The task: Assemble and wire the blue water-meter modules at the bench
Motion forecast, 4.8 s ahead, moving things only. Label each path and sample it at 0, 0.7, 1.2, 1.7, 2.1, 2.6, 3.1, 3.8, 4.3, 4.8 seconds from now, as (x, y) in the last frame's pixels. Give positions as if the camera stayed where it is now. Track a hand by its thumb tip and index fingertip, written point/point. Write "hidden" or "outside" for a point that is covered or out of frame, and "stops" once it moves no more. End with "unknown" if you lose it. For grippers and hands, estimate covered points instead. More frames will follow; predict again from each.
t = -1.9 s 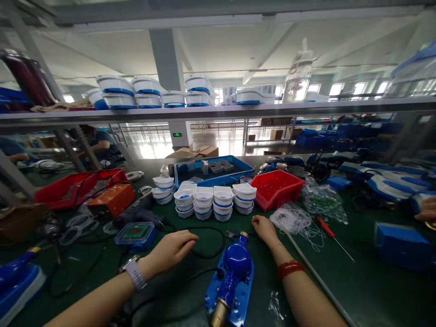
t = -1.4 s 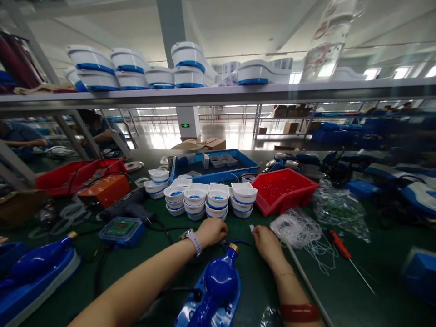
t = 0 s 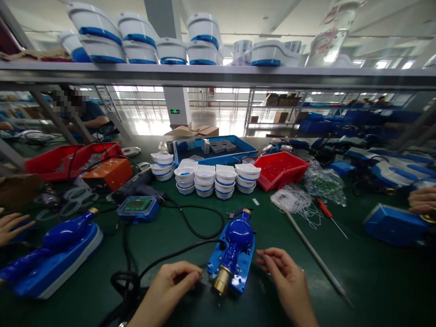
left hand: (200, 272)/(202, 279) (206, 265)/(213, 260) (209, 262)/(208, 268) (212, 263)/(212, 254) (212, 261)/(215, 247) (215, 261)/(218, 242) (207, 227)/(213, 214) (236, 210)/(239, 209) (243, 214)/(243, 211) (242, 214)/(243, 212)
right hand: (264, 254)/(263, 253) (242, 288)/(240, 291) (239, 291)/(237, 293) (244, 291)/(242, 296) (240, 287)/(240, 296) (251, 266)/(251, 262) (250, 202)/(250, 196) (259, 199)/(253, 191) (255, 199)/(252, 188) (257, 197)/(253, 197)

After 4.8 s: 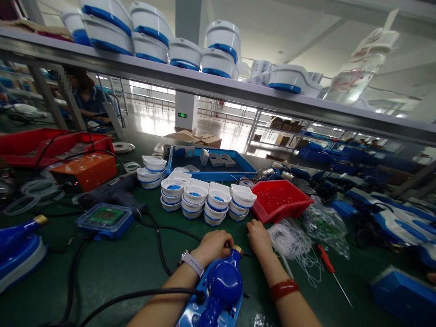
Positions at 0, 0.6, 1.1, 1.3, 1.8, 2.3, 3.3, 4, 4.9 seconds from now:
left hand: (230, 250)/(232, 248) (226, 247)/(229, 240) (229, 238)/(228, 240) (221, 236)/(221, 239) (219, 248)/(218, 251) (219, 251)/(218, 254) (214, 239)/(215, 243) (212, 263)/(208, 272) (210, 289)/(207, 298)
right hand: (250, 229)/(246, 227) (262, 246)/(261, 247) (259, 248)/(264, 250) (264, 257)/(267, 261) outside outside (231, 246)/(232, 242) (238, 240)/(243, 244) outside

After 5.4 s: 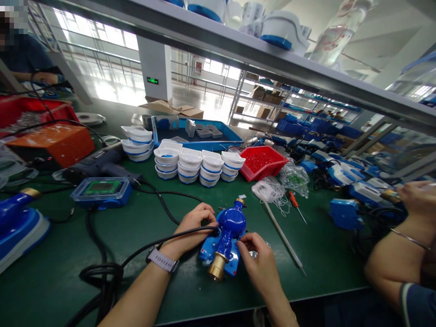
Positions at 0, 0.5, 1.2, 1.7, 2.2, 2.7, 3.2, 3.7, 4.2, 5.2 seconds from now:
blue-handled cutters: hidden hidden hidden hidden hidden (278, 228) (271, 248) (267, 249) (265, 249) (272, 295)
left hand: (217, 222)/(215, 227) (219, 223)/(216, 225) (219, 224)/(216, 218) (220, 228)/(225, 207) (220, 226)/(226, 211) stops
right hand: (240, 239)/(239, 244) (238, 237)/(238, 243) (239, 234)/(243, 240) (259, 221)/(260, 214) (236, 212)/(233, 208) (283, 232)/(288, 215) (269, 243)/(263, 239) (263, 247)/(258, 245) (259, 247)/(253, 245) (262, 280)/(259, 294)

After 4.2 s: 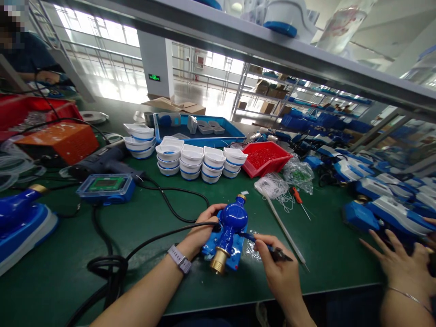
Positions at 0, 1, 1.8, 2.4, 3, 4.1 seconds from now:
blue-handled cutters: (267, 246) (273, 292) (262, 273) (237, 222) (235, 225) (216, 247)
left hand: (221, 223)/(227, 209) (220, 222)/(227, 209) (220, 223)/(227, 207) (218, 218)/(222, 203) (218, 215)/(221, 204) (224, 212)/(221, 204)
right hand: (261, 244)/(255, 242) (263, 277)/(260, 290) (257, 263)/(258, 281) (232, 217)/(228, 221) (225, 221)/(223, 223) (211, 250)/(209, 251)

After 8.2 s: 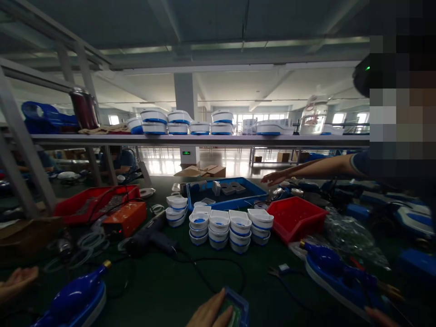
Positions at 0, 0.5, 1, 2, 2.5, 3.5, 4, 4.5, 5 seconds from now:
blue electronics module with clear lid: hidden (253, 304) (247, 307) (251, 311) (263, 325) (260, 326) (258, 322) (260, 322) (255, 319)

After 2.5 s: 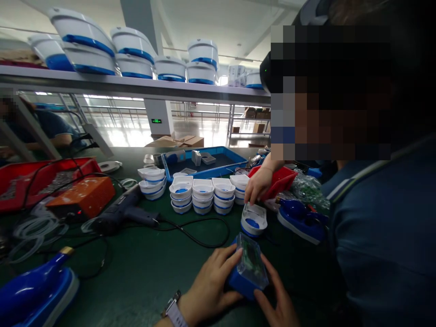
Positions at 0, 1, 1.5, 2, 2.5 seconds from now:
left hand: (241, 296)/(242, 250) (241, 278)/(232, 241) (231, 255)/(234, 242) (235, 268)/(231, 239) (249, 290)/(237, 241)
right hand: (258, 286)/(261, 259) (266, 276)/(257, 269) (264, 276)/(259, 275) (271, 288)/(262, 285) (255, 285)/(254, 291)

